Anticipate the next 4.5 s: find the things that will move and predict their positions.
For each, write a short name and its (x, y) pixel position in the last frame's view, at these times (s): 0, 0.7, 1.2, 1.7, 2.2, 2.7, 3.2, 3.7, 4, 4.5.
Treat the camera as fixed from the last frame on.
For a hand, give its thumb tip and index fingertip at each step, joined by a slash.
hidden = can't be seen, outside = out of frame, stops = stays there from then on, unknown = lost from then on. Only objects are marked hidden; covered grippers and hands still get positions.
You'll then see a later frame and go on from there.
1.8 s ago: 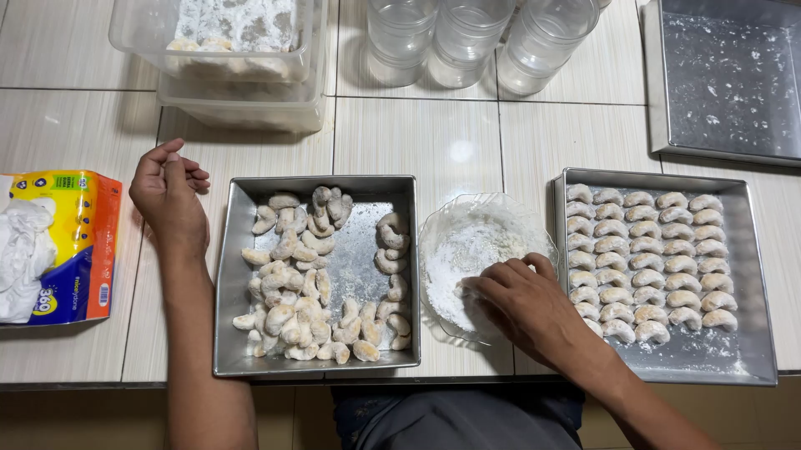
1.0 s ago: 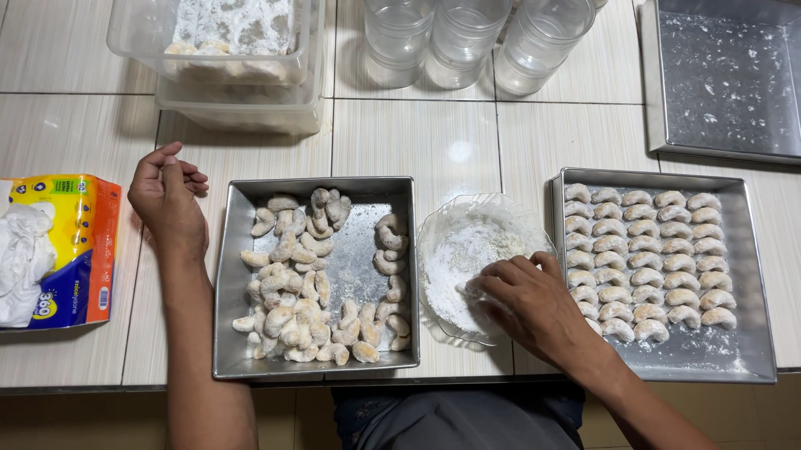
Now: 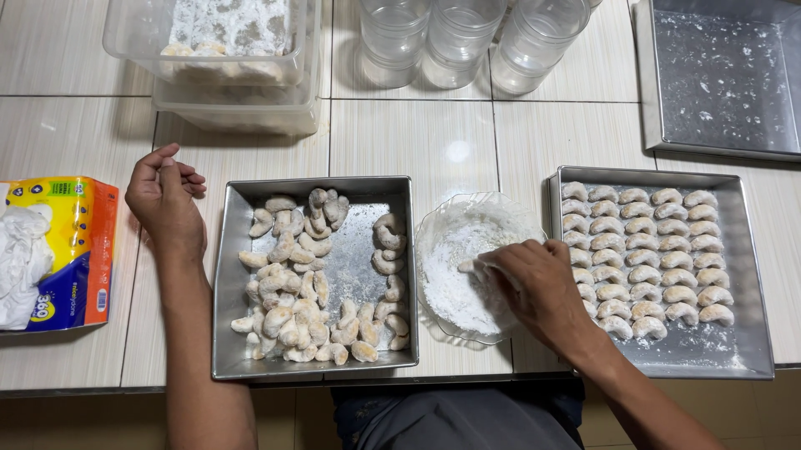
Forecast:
crescent cookie: (469, 266) (464, 275) (465, 277) (475, 267) (484, 262) (487, 259) (483, 260) stops
right hand: (489, 281)/(485, 261) (469, 279)/(482, 273) (480, 291)/(470, 271) (485, 283)/(475, 266) (493, 275)/(487, 262) (497, 270)/(491, 235) (496, 279)/(486, 247) (497, 278)/(479, 261) (499, 273)/(487, 247) (493, 279)/(493, 243)

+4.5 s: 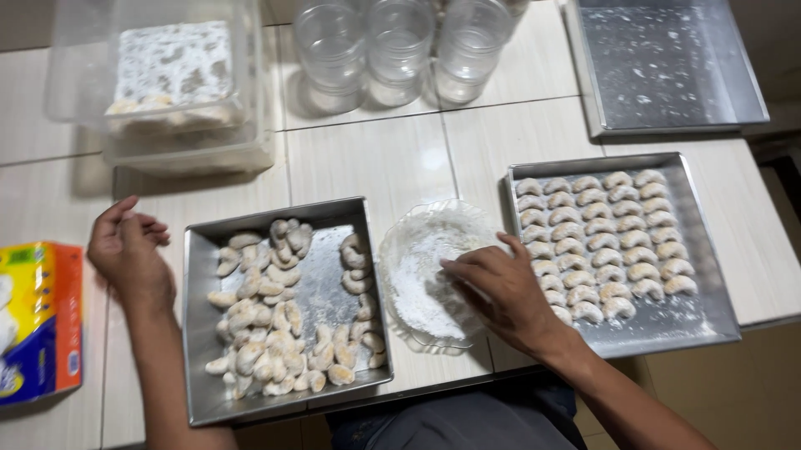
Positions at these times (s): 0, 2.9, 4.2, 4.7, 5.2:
crescent cookie: (444, 274) (665, 292) hidden hidden hidden
left hand: (133, 217)/(134, 200) (145, 227)/(133, 207) (128, 211)/(136, 198) stops
right hand: (456, 285)/(448, 251) (667, 292)/(667, 278) (461, 302)/(450, 298) (429, 307)/(417, 308) (339, 377)/(317, 380)

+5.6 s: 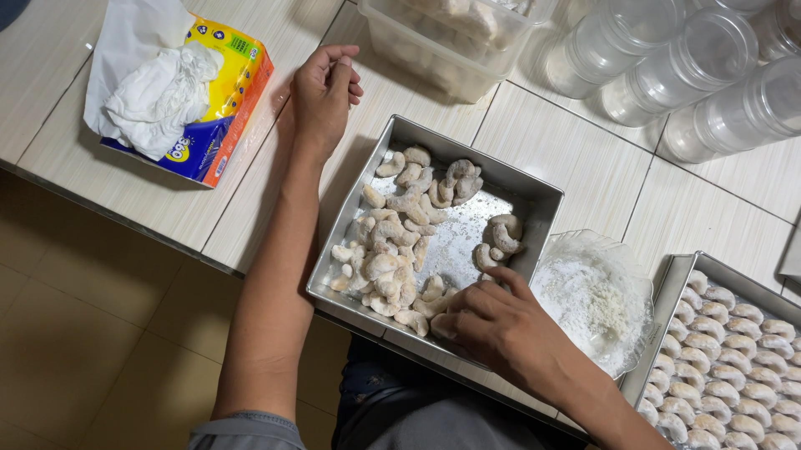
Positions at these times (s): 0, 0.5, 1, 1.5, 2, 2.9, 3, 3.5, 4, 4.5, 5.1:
crescent cookie: (442, 326) (479, 273) (443, 250) (454, 253) stops
crescent cookie: (453, 317) (453, 317) (453, 317) (454, 320) (459, 310) (576, 318) (571, 313) (555, 323) stops
right hand: (448, 336)/(433, 322) (489, 297)/(475, 273) (461, 254)/(452, 253) (456, 328)/(450, 332) (477, 323)/(463, 305) (601, 334)/(604, 321) (592, 333)/(601, 314) (583, 336)/(576, 329) (585, 342)/(574, 332) (593, 349)/(584, 330) (583, 337)/(581, 330)

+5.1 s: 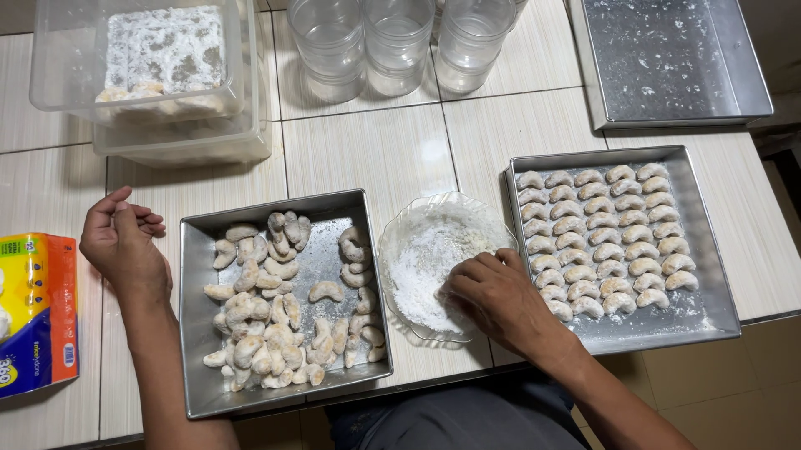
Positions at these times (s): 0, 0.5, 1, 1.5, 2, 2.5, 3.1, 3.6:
crescent cookie: (444, 292) (446, 287) (447, 289) (444, 289) (443, 284) (446, 282) stops
right hand: (455, 295)/(451, 290) (459, 294)/(455, 289) (456, 296)/(457, 291) (453, 293)/(450, 284) (446, 289)/(450, 280) (452, 291)/(450, 275) (450, 286)/(445, 262) (451, 286)/(444, 266)

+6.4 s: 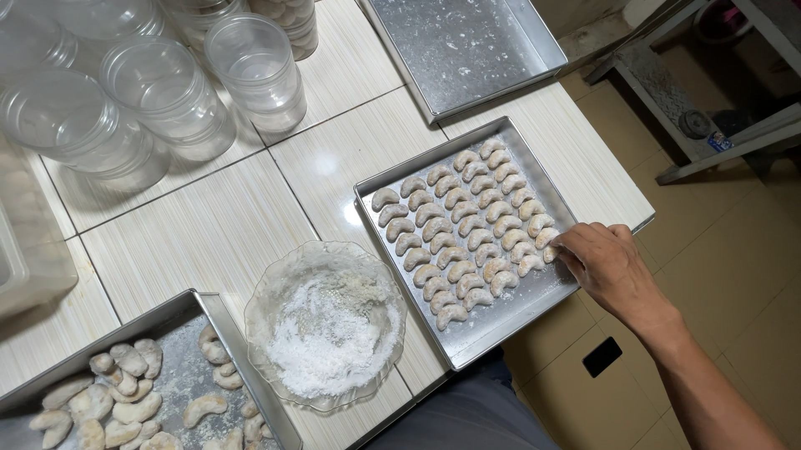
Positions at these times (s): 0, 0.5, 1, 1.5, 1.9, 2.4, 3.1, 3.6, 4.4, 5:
crescent cookie: (204, 406) (204, 406) (204, 406) (204, 406) hidden hidden (197, 407) (187, 416) (186, 421) (177, 421)
right hand: (560, 257)/(560, 254) (560, 261)/(547, 242) (494, 271)/(482, 258) outside outside outside outside/(175, 447) outside outside outside

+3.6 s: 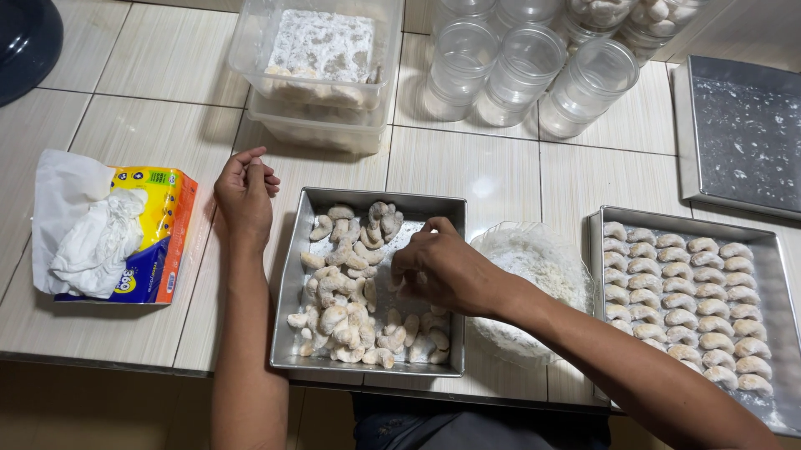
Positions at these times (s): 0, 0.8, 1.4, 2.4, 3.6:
right hand: (402, 287)/(403, 290) (409, 288)/(397, 291) (423, 288)/(400, 284) (410, 277)/(402, 275) (414, 289)/(411, 287)

